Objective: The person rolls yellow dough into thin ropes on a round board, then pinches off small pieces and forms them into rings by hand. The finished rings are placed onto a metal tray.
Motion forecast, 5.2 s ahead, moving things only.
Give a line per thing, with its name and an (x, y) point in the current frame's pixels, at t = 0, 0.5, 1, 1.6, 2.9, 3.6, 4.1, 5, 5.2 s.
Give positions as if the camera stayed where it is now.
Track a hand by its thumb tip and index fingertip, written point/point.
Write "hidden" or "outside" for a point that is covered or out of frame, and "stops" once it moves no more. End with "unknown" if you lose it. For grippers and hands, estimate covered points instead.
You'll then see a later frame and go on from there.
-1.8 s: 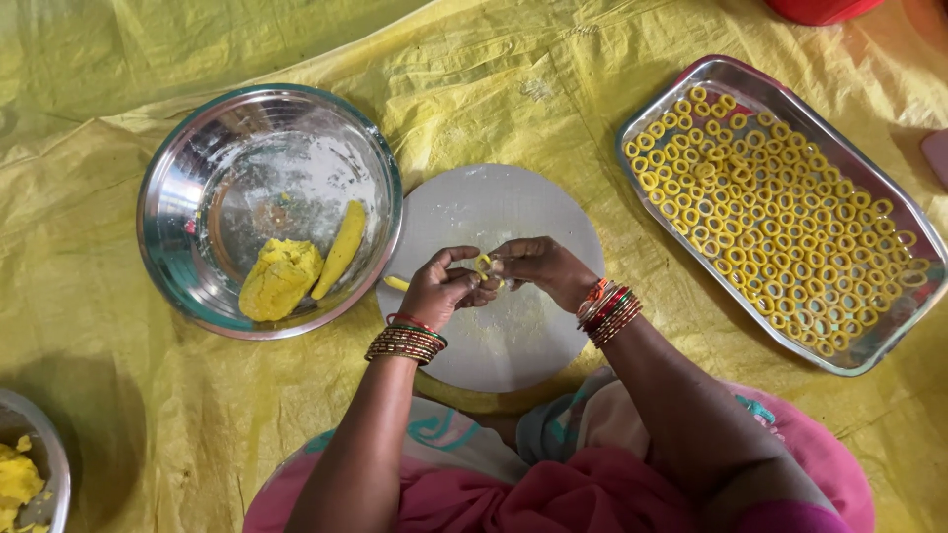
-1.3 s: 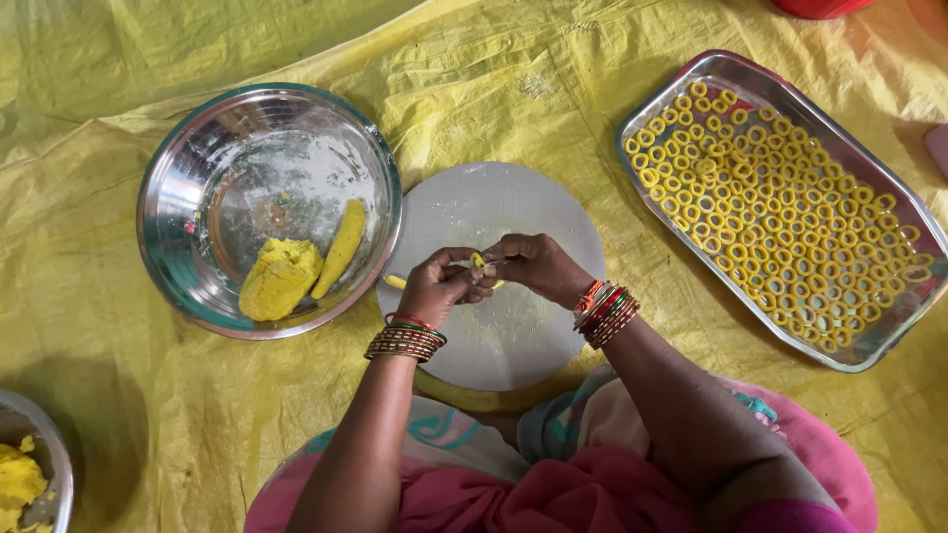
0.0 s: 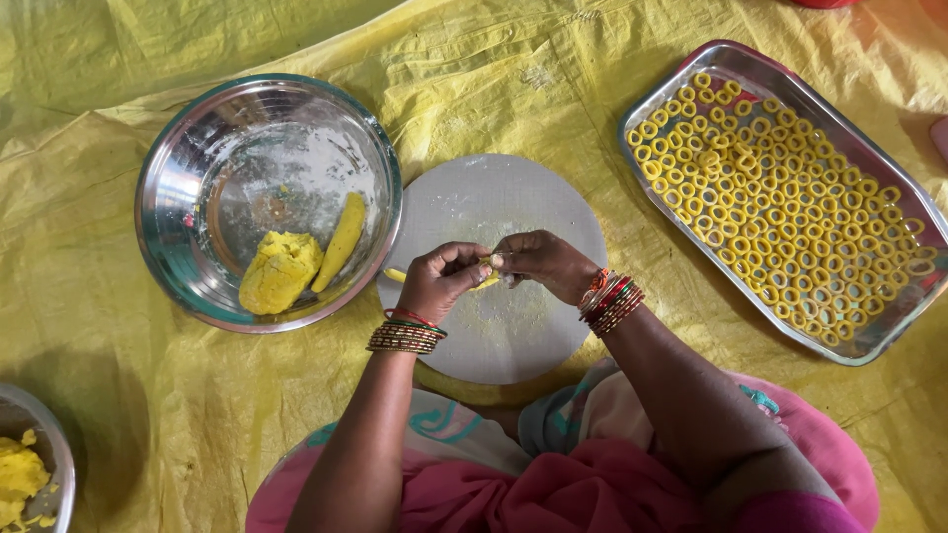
left hand: (486, 271)/(487, 256) (479, 259)/(477, 256) (470, 249)/(479, 256) (477, 250)/(483, 262) (478, 252)/(480, 264) (481, 259)/(476, 251) (466, 250)/(468, 237) (447, 264)/(457, 265) (448, 263)/(460, 263)
right hand: (496, 260)/(496, 270) (499, 245)/(491, 238) (494, 258)/(490, 246) (493, 258)/(490, 247) (490, 266)/(481, 248) (502, 243)/(493, 253) (504, 249)/(493, 254) (712, 193)/(693, 192) (643, 183)/(631, 180)

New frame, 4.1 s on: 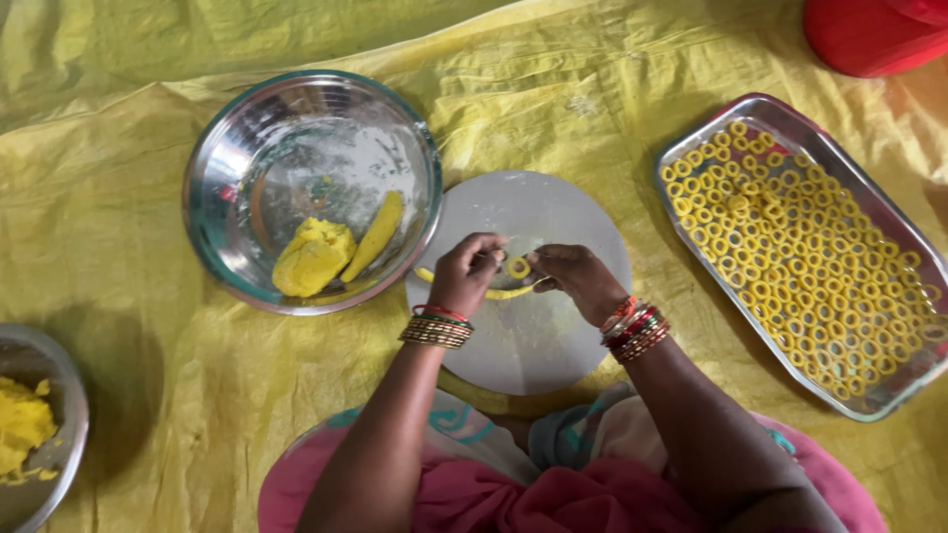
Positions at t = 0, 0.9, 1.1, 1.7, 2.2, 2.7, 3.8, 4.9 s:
thin yellow dough rope: (490, 293) (490, 293) (490, 293) (490, 293) (490, 293) (490, 293) (501, 298) (420, 300)
left hand: (499, 255)/(502, 242) (480, 266)/(489, 267) (482, 264)/(492, 266) (486, 261)/(492, 269) (505, 269)/(505, 272) (506, 273)/(507, 276) (502, 267)/(503, 269) (498, 264)/(485, 249)
right hand: (536, 258)/(523, 262) (734, 230)/(716, 227) (670, 212)/(658, 208) (585, 222)/(579, 221) (573, 231)/(568, 226) (567, 237)/(564, 232) (542, 298)/(540, 284) (502, 262)/(517, 221)

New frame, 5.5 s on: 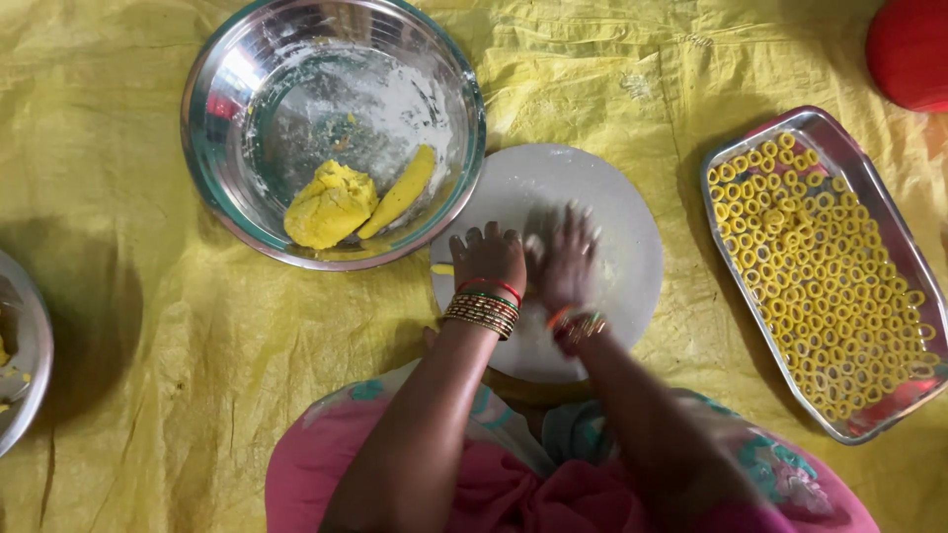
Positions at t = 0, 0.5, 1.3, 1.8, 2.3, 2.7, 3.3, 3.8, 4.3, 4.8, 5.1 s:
thin yellow dough rope: (447, 269) (449, 252) (530, 245) (462, 232) (527, 249) (526, 250) (527, 251) (533, 245) (533, 259) (540, 266) (525, 276)
left hand: (511, 247)/(507, 241) (518, 244)/(513, 236) (508, 250)/(508, 226) (514, 253)/(512, 225) (511, 251)/(512, 227) (510, 254)/(511, 229) (507, 257)/(510, 230) (504, 238)/(512, 212) (509, 261)/(505, 243) (542, 278)/(533, 243) (557, 277)/(549, 265)
right hand: (529, 246)/(554, 211) (508, 285)/(531, 232) (579, 208)/(606, 173) (528, 257)/(551, 209) (553, 230)/(586, 187) (554, 238)/(578, 194) (569, 237)/(591, 197) (585, 280)/(579, 251) (576, 270)/(578, 258) (579, 259)/(574, 248) (581, 260)/(574, 249)

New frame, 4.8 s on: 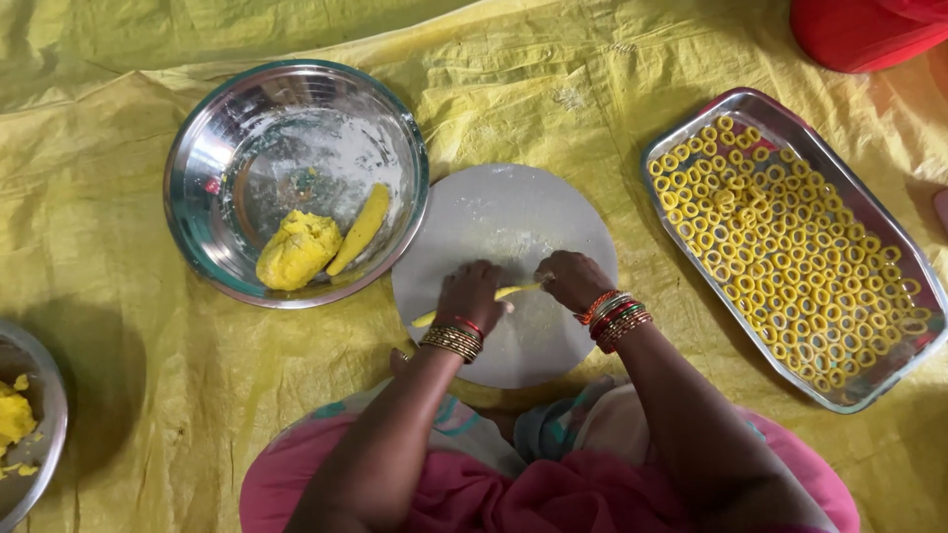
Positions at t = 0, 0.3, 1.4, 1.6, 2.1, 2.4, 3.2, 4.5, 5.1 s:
thin yellow dough rope: (499, 295) (481, 303) (505, 308) stops
left hand: (507, 307)/(495, 275) (520, 303)/(514, 294) (509, 270)/(512, 260) (508, 263)/(512, 255) (505, 263)/(519, 263) (510, 266)/(513, 263) (506, 251)/(504, 246) (513, 261)/(514, 259) (512, 260)/(512, 257)
right hand: (542, 285)/(538, 276) (533, 284)/(528, 275) (542, 259)/(538, 268) (546, 256)/(539, 265) (530, 255)/(525, 246) (528, 257)/(523, 251) (526, 251)/(523, 253) (526, 266)/(526, 247) (528, 262)/(527, 244)

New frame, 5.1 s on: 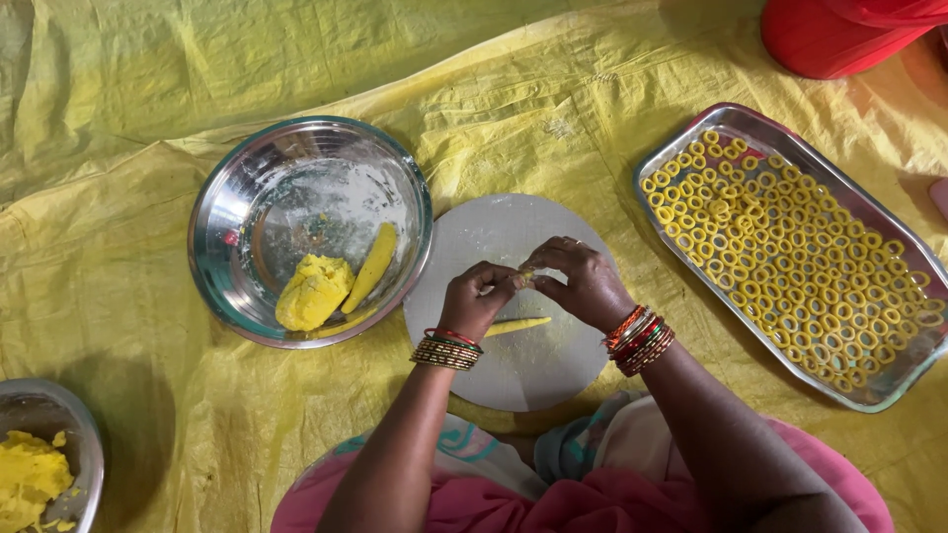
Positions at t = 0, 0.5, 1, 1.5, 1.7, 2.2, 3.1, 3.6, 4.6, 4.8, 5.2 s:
right hand: (529, 283)/(526, 265) (525, 283)/(525, 268) (527, 290)/(528, 275) (541, 262)/(532, 276) (536, 276)/(529, 278) (530, 281)/(522, 278) (531, 280)/(528, 286) (532, 277)/(528, 283) (532, 278)/(523, 280) (535, 280)/(525, 285) (538, 273)/(529, 287)

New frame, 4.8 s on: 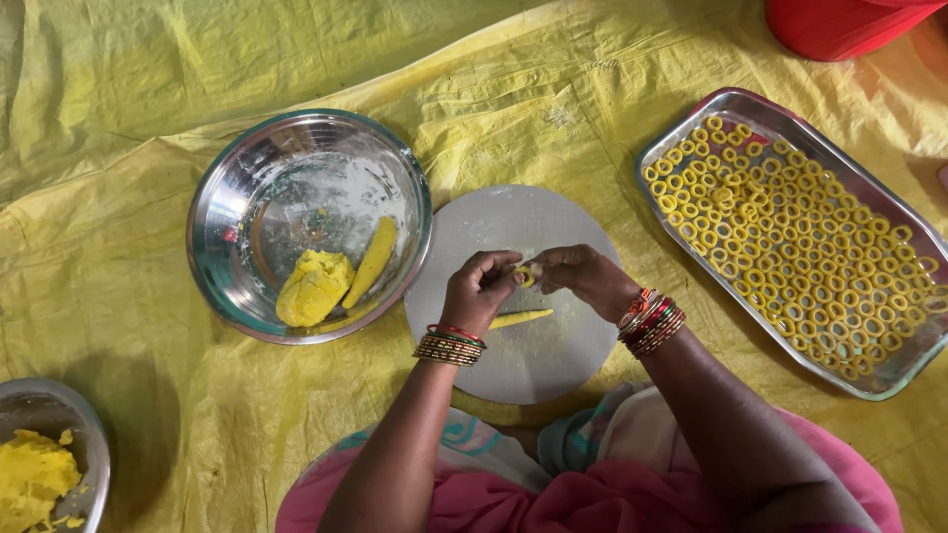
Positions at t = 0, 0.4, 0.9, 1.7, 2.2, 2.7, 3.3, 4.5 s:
left hand: (521, 279)/(519, 261) (521, 280)/(517, 268) (520, 277)/(518, 269) (516, 275)/(515, 272) (513, 271)/(512, 282) (508, 269)/(510, 275) (515, 279)/(514, 279) (510, 269)/(513, 282)
right hand: (537, 270)/(527, 276) (540, 263)/(531, 277) (538, 262)/(532, 279) (522, 280)/(522, 262) (526, 282)/(526, 265) (524, 291)/(520, 255) (524, 285)/(522, 264) (528, 283)/(527, 268)

